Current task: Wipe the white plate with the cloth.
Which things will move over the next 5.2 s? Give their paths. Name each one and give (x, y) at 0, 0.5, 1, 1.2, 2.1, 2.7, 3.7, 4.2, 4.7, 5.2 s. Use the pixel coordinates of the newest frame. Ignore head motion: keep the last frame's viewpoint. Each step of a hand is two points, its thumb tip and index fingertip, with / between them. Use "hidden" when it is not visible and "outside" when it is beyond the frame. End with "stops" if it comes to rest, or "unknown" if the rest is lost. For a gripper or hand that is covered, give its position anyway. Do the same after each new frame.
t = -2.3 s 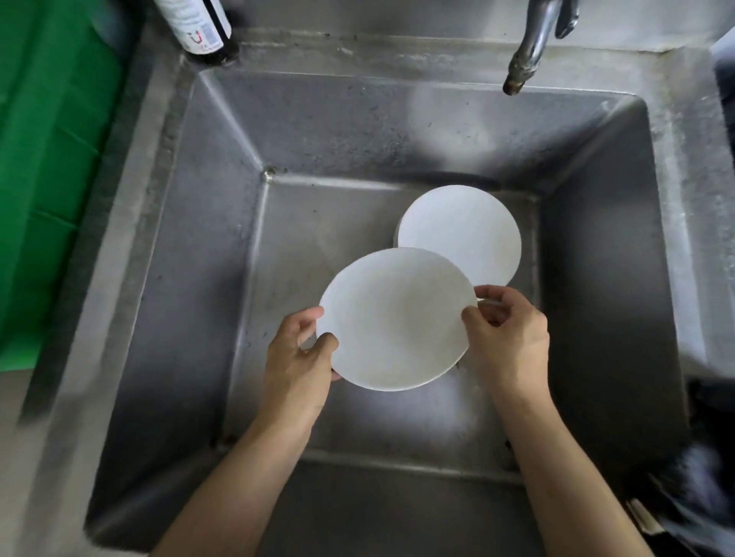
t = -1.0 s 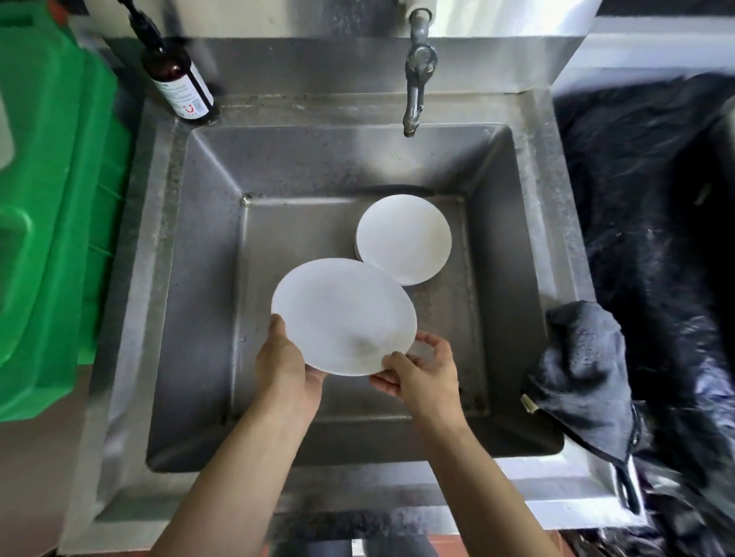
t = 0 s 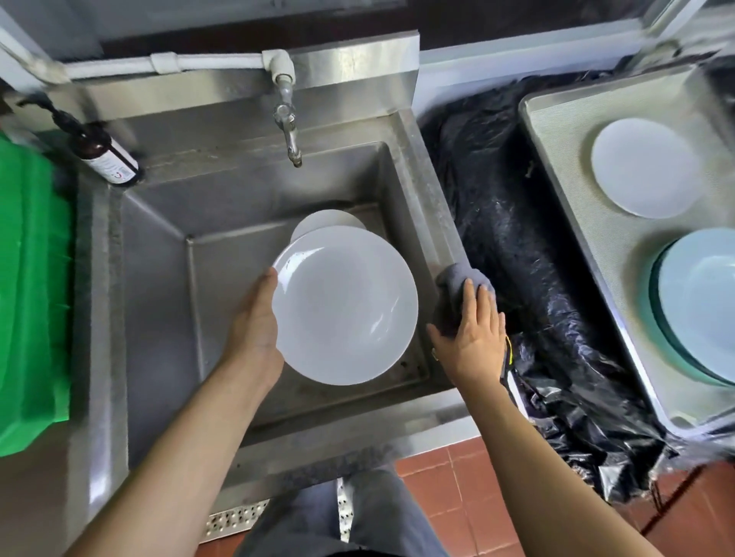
white plate: (343, 304) (332, 305) (296, 290) (272, 259) (221, 246) (218, 220) (217, 195) (189, 207) (161, 196) (168, 193)
gray cloth with yellow stripe: (471, 308) (465, 293) (329, 226) (305, 205) (271, 183) (250, 179) (276, 133) (223, 223) (212, 235) (220, 251)
left hand: (279, 270)/(289, 272) (250, 265)/(263, 264) (210, 220)/(230, 217) (182, 191)/(206, 188) (119, 181)/(143, 177) (104, 166)/(115, 161) (62, 131)/(89, 131) (45, 141)/(89, 157) (22, 123)/(33, 129) (11, 115)/(39, 124)
right hand: (436, 328)/(472, 287) (469, 317)/(486, 283) (299, 272)/(307, 190) (254, 245)/(270, 165) (211, 224)/(207, 145) (208, 214)/(188, 130) (212, 163)/(202, 65) (154, 282)/(126, 218) (148, 286)/(115, 216) (157, 306)/(132, 238)

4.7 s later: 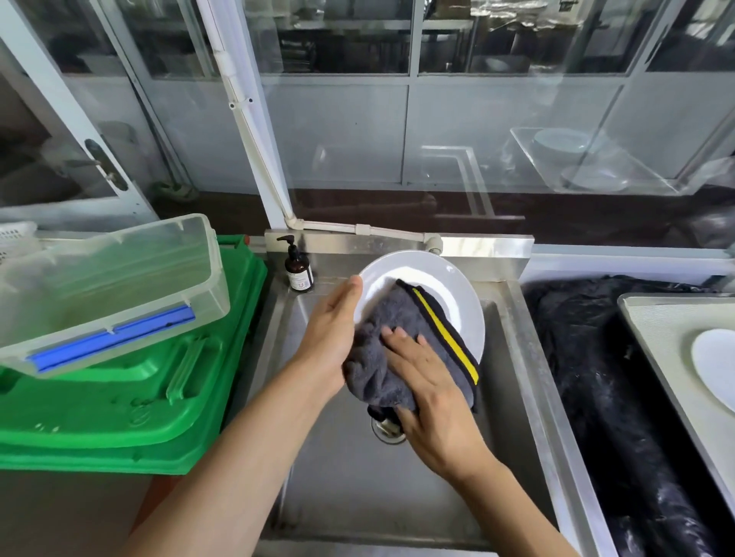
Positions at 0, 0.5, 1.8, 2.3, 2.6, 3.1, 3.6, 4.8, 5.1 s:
white plate: (416, 326) (413, 324) (410, 297) (409, 306) (411, 311) (422, 320) (413, 331) (413, 301) (412, 312)
gray cloth with yellow stripe: (409, 349) (407, 360) (416, 347) (486, 328) (501, 329) (505, 321) (423, 278) (463, 297) (438, 298)
left hand: (364, 278)/(376, 285) (357, 273)/(369, 280) (348, 258)/(356, 262) (338, 280)/(350, 287) (341, 275)/(356, 282) (365, 273)/(374, 274) (371, 283)/(393, 278) (355, 257)/(368, 260) (356, 263)/(364, 266)
right hand: (390, 373)/(383, 329) (385, 387)/(382, 343) (415, 367)/(407, 333) (469, 314)/(460, 320) (483, 311)/(480, 302) (507, 306)/(492, 295) (415, 310)/(407, 261) (447, 316)/(462, 270) (414, 321)/(440, 270)

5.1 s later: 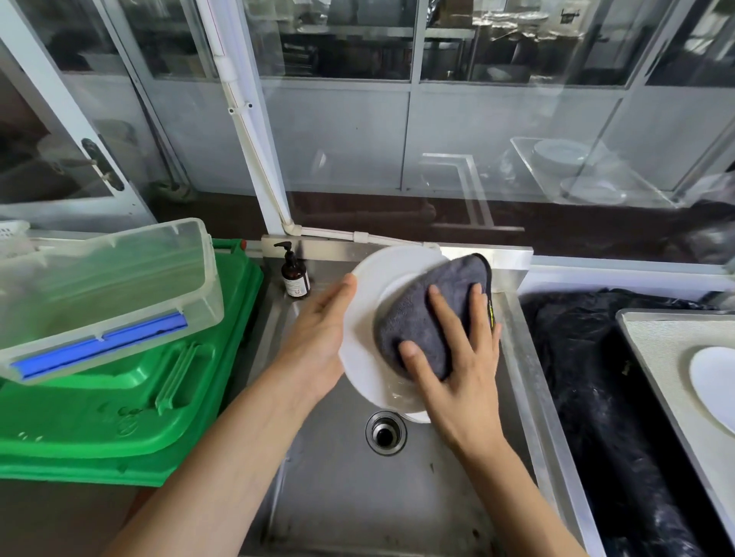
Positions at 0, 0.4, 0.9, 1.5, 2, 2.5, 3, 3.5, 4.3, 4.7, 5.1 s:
white plate: (410, 328) (410, 333) (410, 327) (410, 335) (417, 351) (397, 308) (403, 311) (400, 297) (381, 333) (432, 386) (459, 410)
gray cloth with yellow stripe: (436, 316) (413, 328) (417, 304) (424, 302) (441, 301) (431, 334) (469, 284) (434, 362) (445, 359) (565, 470) (556, 493)
left hand: (353, 277)/(361, 279) (368, 281)/(384, 290) (360, 276)/(381, 281) (366, 276)/(381, 280) (370, 292)/(392, 289) (341, 259)/(353, 265) (347, 256)/(359, 266) (333, 260)/(349, 263) (339, 292)/(345, 289) (394, 337)/(396, 336) (426, 357)/(431, 360)
right hand: (412, 340)/(439, 286) (381, 358)/(390, 308) (373, 341)/(380, 295) (381, 333)/(383, 289) (398, 307)/(404, 269) (410, 361)/(415, 321) (467, 294)/(467, 269) (409, 407)/(412, 363) (455, 395)/(461, 363) (537, 465)/(553, 438) (531, 490)/(548, 460)

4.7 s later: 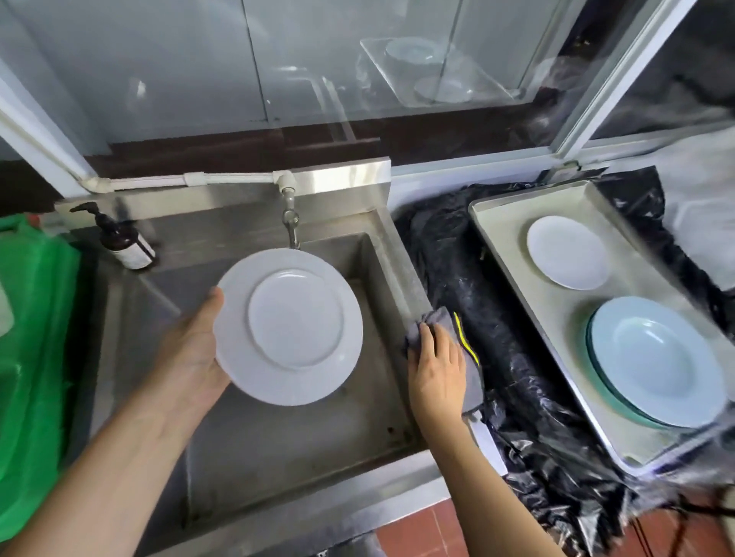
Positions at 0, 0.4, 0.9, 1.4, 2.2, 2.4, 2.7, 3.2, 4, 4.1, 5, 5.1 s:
white plate: (288, 326) (321, 340) (328, 337) (340, 345) (510, 299) (551, 288) (578, 267) (577, 254) (573, 250) stops
gray cloth with yellow stripe: (446, 356) (444, 376) (439, 383) stops
left hand: (224, 286)/(237, 285) (270, 298)/(282, 299) (360, 359)/(364, 348) (286, 341)/(288, 319) (459, 278)/(464, 264) (502, 269)/(509, 257) (538, 251)/(548, 241) (552, 240)/(550, 234) (559, 242)/(560, 231) (560, 240)/(563, 229) (380, 303)/(392, 291) (350, 315)/(362, 302)
right hand: (415, 362)/(426, 334) (415, 384)/(427, 354) (382, 314)/(373, 335) (411, 346)/(397, 349) (573, 298)/(571, 288) (607, 286)/(605, 276) (624, 265)/(619, 266) (619, 255)/(610, 258) (608, 244)/(601, 235) (601, 238)/(592, 230) (426, 290)/(414, 282) (400, 303)/(389, 296)

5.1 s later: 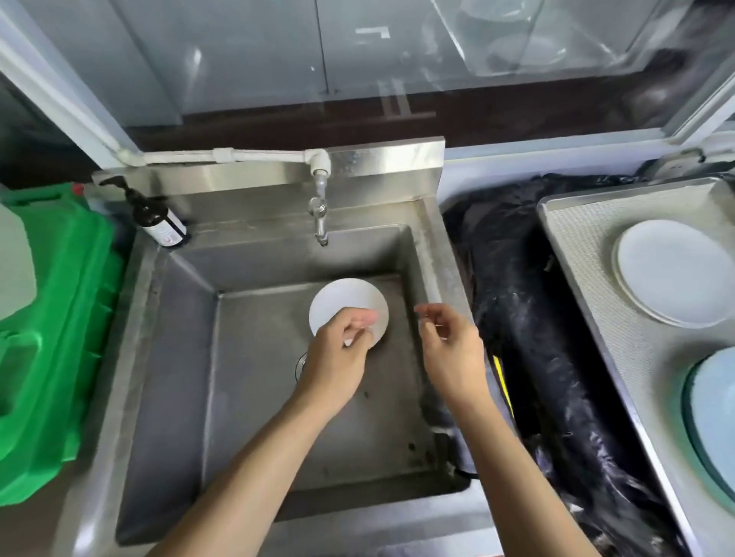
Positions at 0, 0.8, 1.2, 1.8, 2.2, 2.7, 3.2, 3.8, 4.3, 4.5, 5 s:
white plate: (348, 310) (348, 310) (348, 316) (337, 334) (313, 383) (304, 384) (291, 378) (336, 397) (350, 386) (352, 373) (331, 345)
gray cloth with yellow stripe: (462, 413) (462, 413) (462, 413) (462, 413) (462, 413) (462, 413) (462, 413) (475, 404) (495, 358) (477, 311) (321, 300)
left hand: (364, 331)/(379, 317) (307, 335)/(314, 323) (316, 326)/(315, 310) (300, 345)/(296, 327) (269, 395)/(269, 381) (258, 393)/(251, 382) (230, 381)/(245, 371) (270, 372)/(279, 364) (275, 355)/(286, 345) (272, 337)/(285, 331) (230, 300)/(248, 296)
right hand: (429, 322)/(416, 311) (383, 326)/(382, 315) (386, 319)/(386, 311) (380, 333)/(381, 324) (357, 365)/(353, 368) (353, 386)/(353, 377) (336, 412)/(350, 399) (449, 436)/(457, 380) (503, 378)/(516, 345) (469, 347)/(489, 299) (284, 355)/(265, 288)

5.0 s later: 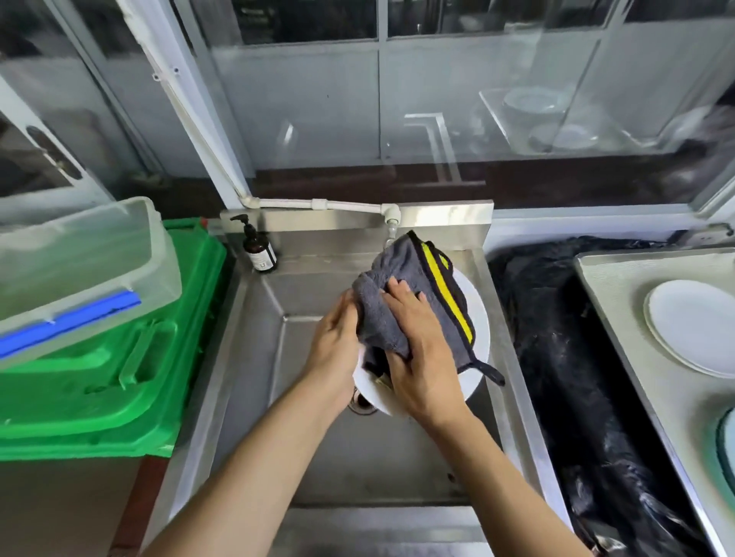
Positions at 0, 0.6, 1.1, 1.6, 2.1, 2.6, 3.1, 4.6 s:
white plate: (420, 335) (381, 315) (367, 297) (382, 312) (373, 314) (368, 316) (358, 286) (365, 272)
gray cloth with yellow stripe: (413, 304) (392, 281) (403, 337) (389, 265) (378, 282) (382, 276) (365, 314) (447, 322)
left hand: (354, 297)/(370, 294) (328, 272)/(343, 270) (301, 251)/(314, 249) (324, 265)/(341, 257) (314, 260)/(335, 266) (310, 263)/(327, 271) (296, 247)/(310, 248) (283, 244)/(287, 243)
right hand: (389, 337)/(381, 290) (375, 307)/(372, 258) (391, 370)/(383, 326) (366, 287)/(357, 244) (351, 315)/(336, 270) (357, 304)/(345, 262) (352, 333)/(339, 292) (419, 297)/(422, 306)

